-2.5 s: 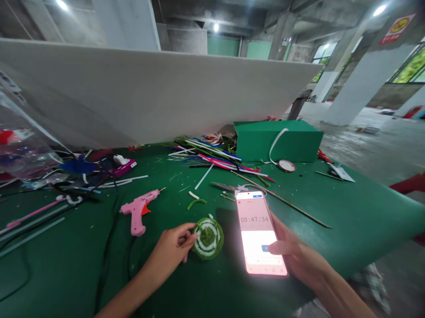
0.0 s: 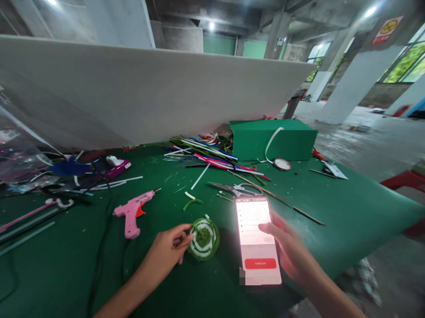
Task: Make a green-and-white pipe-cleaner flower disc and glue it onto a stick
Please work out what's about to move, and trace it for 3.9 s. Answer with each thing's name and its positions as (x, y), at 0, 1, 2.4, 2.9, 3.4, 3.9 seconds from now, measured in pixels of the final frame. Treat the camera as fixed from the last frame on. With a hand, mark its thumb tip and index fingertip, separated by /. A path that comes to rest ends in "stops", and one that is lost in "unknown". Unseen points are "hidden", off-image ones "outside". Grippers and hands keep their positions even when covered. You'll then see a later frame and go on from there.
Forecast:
smartphone: (257, 240) (254, 240) hidden (279, 189) stops

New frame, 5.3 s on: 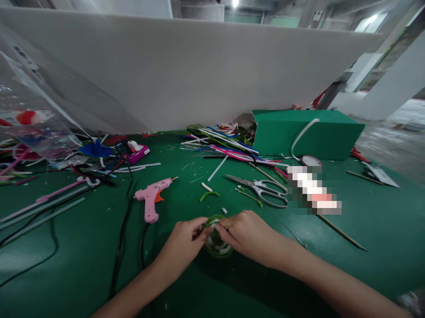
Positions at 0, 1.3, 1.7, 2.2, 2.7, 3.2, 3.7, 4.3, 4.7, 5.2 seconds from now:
left hand: (212, 227)/(213, 236) (211, 224)/(211, 237) (208, 225)/(213, 233) (208, 225)/(214, 233) (190, 204)/(199, 207) (190, 202)/(198, 203) (206, 237)/(179, 252) (172, 192)/(176, 201) (205, 221)/(211, 214) (205, 224)/(214, 223)
right hand: (218, 228)/(226, 236) (221, 227)/(228, 229) (215, 226)/(220, 233) (213, 227)/(217, 233) (217, 224)/(223, 232) (217, 224)/(223, 232) (217, 225)/(223, 231) (216, 224)/(224, 231) (215, 225)/(221, 231) (213, 227)/(217, 232)

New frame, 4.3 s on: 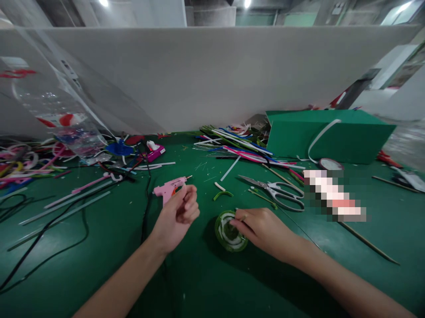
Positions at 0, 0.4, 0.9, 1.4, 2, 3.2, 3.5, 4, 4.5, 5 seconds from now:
green-and-white pipe-cleaner disc with stick: (231, 231) (231, 231) (231, 231) (231, 231) (230, 231) (229, 227) (223, 211) (230, 220) (229, 216) (228, 216)
left hand: (191, 187)/(195, 196) (220, 217)/(225, 212) (220, 221)/(229, 221) (221, 221)/(227, 222) (222, 217)/(225, 224) (221, 220)/(220, 228) (222, 215)/(218, 214) (226, 224)/(223, 224) (226, 220)/(225, 208) (227, 216)/(228, 211)
right hand: (232, 220)/(239, 228) (231, 222)/(236, 228) (229, 224)/(232, 229) (228, 223)/(237, 229) (232, 225)/(234, 228) (235, 229)/(234, 211) (241, 206)/(236, 198) (244, 212)/(239, 217) (243, 211)/(234, 205) (247, 207)/(238, 202)

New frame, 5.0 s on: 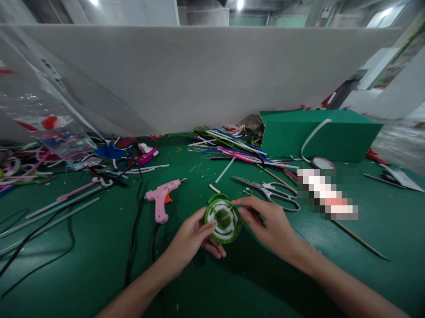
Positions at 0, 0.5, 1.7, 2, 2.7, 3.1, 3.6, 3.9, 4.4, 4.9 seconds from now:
green-and-white pipe-cleaner disc with stick: (222, 221) (222, 218) (218, 231) (217, 231) (211, 236) (211, 238) (210, 242) (205, 246) stops
left hand: (221, 221)/(222, 215) (225, 230)/(223, 217) (208, 211)/(225, 210) (208, 211)/(222, 205) (208, 212)/(224, 211) (208, 214)/(223, 213) (195, 204)/(222, 204) (196, 207)/(225, 207) (202, 211)/(228, 212) (205, 214)/(229, 215)
right hand: (241, 211)/(232, 205) (235, 225)/(228, 220) (232, 238)/(230, 243) (228, 235)/(233, 245) (222, 242)/(225, 249) (220, 241)/(226, 251) (222, 247)/(228, 258) (218, 255)/(224, 265) (216, 256)/(223, 265) (215, 258)/(221, 268)

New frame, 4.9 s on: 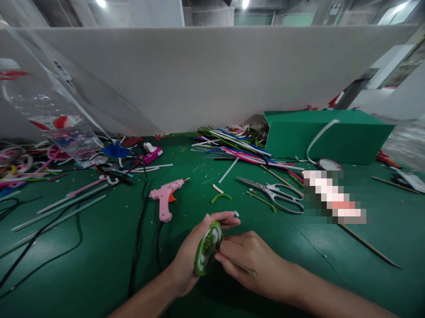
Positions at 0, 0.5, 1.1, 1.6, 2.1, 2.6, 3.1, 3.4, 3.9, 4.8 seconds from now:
green-and-white pipe-cleaner disc with stick: (209, 248) (208, 248) (209, 244) (209, 248) (227, 222) (213, 209) (117, 169) (112, 169) (191, 207) (196, 212)
pink hot glue gun: (166, 194) (166, 194) (166, 194) (166, 194) (166, 194) (166, 194) (162, 194) (163, 199) (251, 182) (234, 208)
left hand: (209, 214)/(233, 215) (209, 214)/(233, 214) (200, 206)/(229, 208) (201, 209)/(230, 213) (218, 220)/(225, 210) (197, 208)/(196, 220) (114, 182)/(115, 182) (112, 184)/(112, 181) (184, 209)/(183, 211) (189, 213)/(189, 211)
right hand: (218, 258)/(224, 268) (217, 257)/(223, 266) (220, 244)/(234, 264) (218, 250)/(228, 268) (235, 220)/(250, 242) (226, 224)/(240, 232) (148, 216)/(165, 208) (170, 211)/(176, 206) (258, 186)/(242, 198) (243, 207)/(236, 232)

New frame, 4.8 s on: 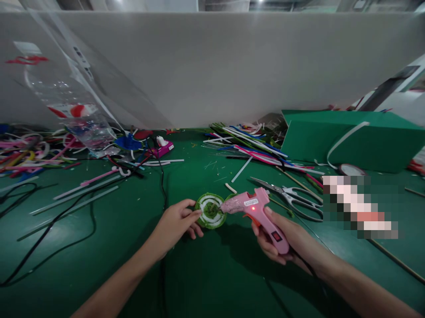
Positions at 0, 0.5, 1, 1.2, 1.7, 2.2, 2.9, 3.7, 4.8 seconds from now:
green-and-white pipe-cleaner disc with stick: (211, 210) (212, 210) (212, 211) (212, 213) (213, 212) (213, 216) (213, 218) (214, 220) (211, 225)
pink hot glue gun: (256, 209) (253, 209) (253, 211) (254, 211) (254, 211) (253, 213) (249, 217) (248, 218) (248, 221)
left hand: (204, 210)/(203, 208) (206, 212)/(204, 208) (206, 211)/(203, 208) (206, 211)/(203, 208) (206, 212)/(204, 208) (203, 212)/(208, 207) (205, 219)/(210, 203) (203, 218)/(205, 196) (201, 212)/(205, 199)
right hand: (264, 208)/(256, 234) (261, 208)/(254, 235) (260, 208)/(256, 235) (260, 208)/(257, 235) (260, 208)/(258, 235) (259, 212)/(258, 240) (255, 219)/(256, 251) (256, 220)/(258, 253) (256, 223)/(261, 258)

